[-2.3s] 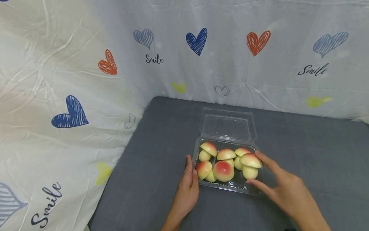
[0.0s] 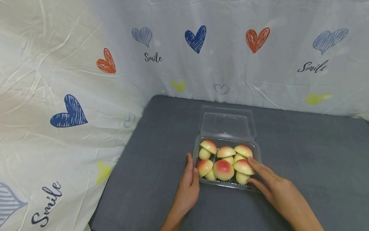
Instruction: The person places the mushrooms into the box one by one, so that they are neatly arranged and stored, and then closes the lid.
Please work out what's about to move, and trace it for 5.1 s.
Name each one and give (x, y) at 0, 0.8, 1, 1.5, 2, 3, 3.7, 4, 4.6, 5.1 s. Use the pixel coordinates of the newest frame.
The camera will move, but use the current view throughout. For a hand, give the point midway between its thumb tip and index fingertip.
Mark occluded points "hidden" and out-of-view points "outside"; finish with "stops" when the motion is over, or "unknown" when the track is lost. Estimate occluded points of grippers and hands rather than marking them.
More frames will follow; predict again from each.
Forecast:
hinged lid of clear plastic box: (226, 123) (226, 123) (226, 123) (226, 123) (226, 123) (226, 123) (230, 119) (233, 113) (234, 110) (235, 110)
left hand: (192, 160) (193, 160) (193, 160) (193, 160) (187, 153) (195, 120) (199, 115) (201, 111) (202, 107) (200, 104)
right hand: (248, 172) (250, 174) (249, 174) (249, 176) (260, 167) (259, 128) (259, 121) (262, 119) (264, 116) (267, 113)

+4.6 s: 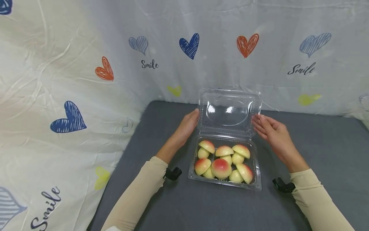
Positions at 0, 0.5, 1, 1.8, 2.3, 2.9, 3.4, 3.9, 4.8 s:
hinged lid of clear plastic box: (228, 112) (229, 111) (231, 114) (230, 121) (231, 127) (230, 135) (229, 143) (226, 151) (225, 158)
left hand: (198, 110) (196, 107) (197, 106) (194, 106) (193, 115) (193, 127) (193, 137) (191, 150) (190, 160)
right hand: (258, 117) (260, 114) (265, 112) (271, 116) (272, 125) (271, 138) (267, 150) (262, 162) (259, 171)

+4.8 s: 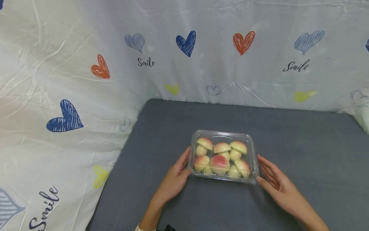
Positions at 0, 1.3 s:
left hand: (189, 158) (189, 177)
right hand: (256, 167) (253, 184)

